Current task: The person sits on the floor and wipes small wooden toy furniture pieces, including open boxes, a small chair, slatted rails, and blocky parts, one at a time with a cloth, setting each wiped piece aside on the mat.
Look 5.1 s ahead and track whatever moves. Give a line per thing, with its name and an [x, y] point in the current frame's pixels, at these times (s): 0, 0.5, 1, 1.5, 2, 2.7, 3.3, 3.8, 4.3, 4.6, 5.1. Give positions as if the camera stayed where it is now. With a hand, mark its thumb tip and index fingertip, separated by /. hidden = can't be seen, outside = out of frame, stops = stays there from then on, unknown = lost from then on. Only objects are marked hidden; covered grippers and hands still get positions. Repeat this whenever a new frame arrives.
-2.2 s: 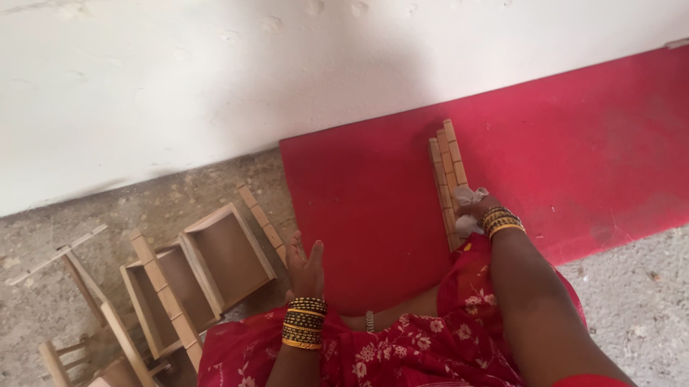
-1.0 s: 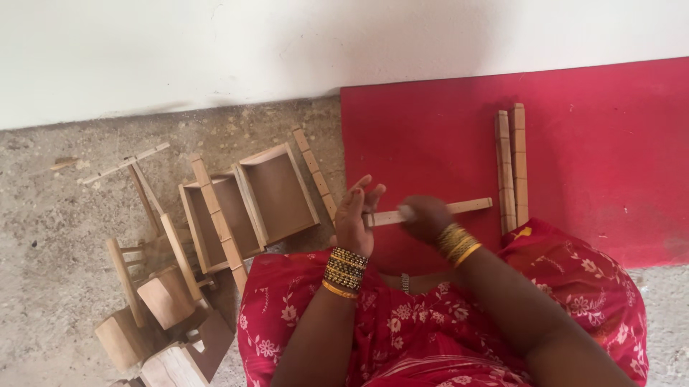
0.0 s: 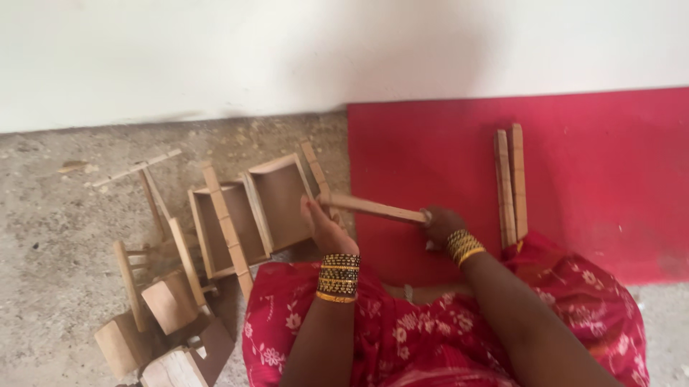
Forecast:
small white cloth: [428, 224] [402, 222] [487, 226] [432, 238] [412, 236] [369, 225] [357, 224] [412, 217] [482, 179] [497, 225] [423, 222]
notched wooden rail: [377, 210] [351, 198] stops
notched wooden rail: [505, 190] [505, 190] [499, 186] [379, 226] [372, 216] [406, 233] [409, 237] [388, 185] [366, 186] stops
notched orange-brown wooden rail: [519, 182] [519, 182] [519, 182] [519, 182] [519, 182] [519, 182] [519, 182] [519, 182] [519, 182] [503, 178] [378, 219]
left hand: [311, 203]/[311, 194] [310, 202]/[313, 196] [320, 197]/[326, 190] [316, 196]/[315, 198] [318, 193]/[320, 189] [340, 204]/[345, 182] [338, 209]/[341, 179] [299, 201]/[297, 197] [305, 200]/[311, 191] [311, 196]/[316, 188] [306, 192]/[330, 185]
right hand: [418, 236]/[417, 218] [394, 222]/[393, 199] [485, 205]/[506, 204] [423, 226]/[426, 223] [405, 244]/[405, 234] [365, 236]/[374, 225] [355, 230]/[360, 219] [396, 220]/[413, 224] [471, 177]/[477, 180] [482, 209]/[499, 193] [425, 229]/[418, 219]

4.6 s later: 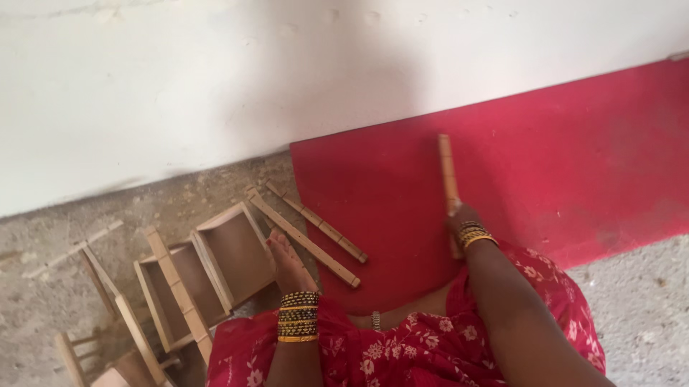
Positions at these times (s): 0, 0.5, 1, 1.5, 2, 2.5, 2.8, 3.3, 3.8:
small white cloth: [455, 231] [384, 243] [315, 247] [389, 242] [354, 259] [385, 258] [401, 257] [365, 253] [402, 256]
notched orange-brown wooden rail: [450, 187] [338, 250] [366, 244] [345, 255] [364, 265] [366, 269] [353, 259] [324, 238] [324, 237]
left hand: [266, 242]/[273, 230] [261, 238]/[285, 226] [283, 240]/[285, 215] [286, 237]/[289, 214] [312, 265]/[294, 211] [328, 267]/[306, 213] [287, 235]/[299, 219] [280, 242]/[287, 236] [303, 228]/[307, 222]
right hand: [439, 219]/[451, 200] [388, 250]/[379, 240] [311, 252]/[318, 250] [370, 244]/[364, 241] [355, 263]/[342, 252] [325, 265]/[314, 253] [391, 236]/[394, 256] [357, 233]/[363, 241] [398, 267]/[402, 252]

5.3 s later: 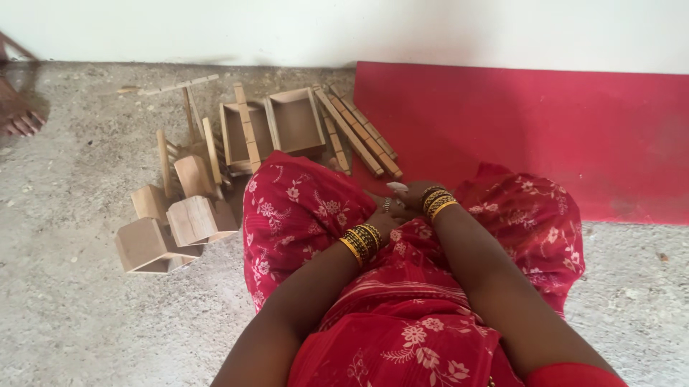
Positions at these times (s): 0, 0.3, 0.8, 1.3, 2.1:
small white cloth: [397, 189] [402, 197] [398, 208] [424, 185] [447, 164]
left hand: [420, 226]/[429, 215] [421, 230]/[428, 219] [413, 247]/[413, 242] [437, 227]/[434, 223] [409, 191]/[410, 188]
right hand: [391, 191]/[400, 198] [396, 207]/[405, 206] [394, 215]/[401, 218] [421, 185]/[426, 190] [452, 156]/[451, 159]

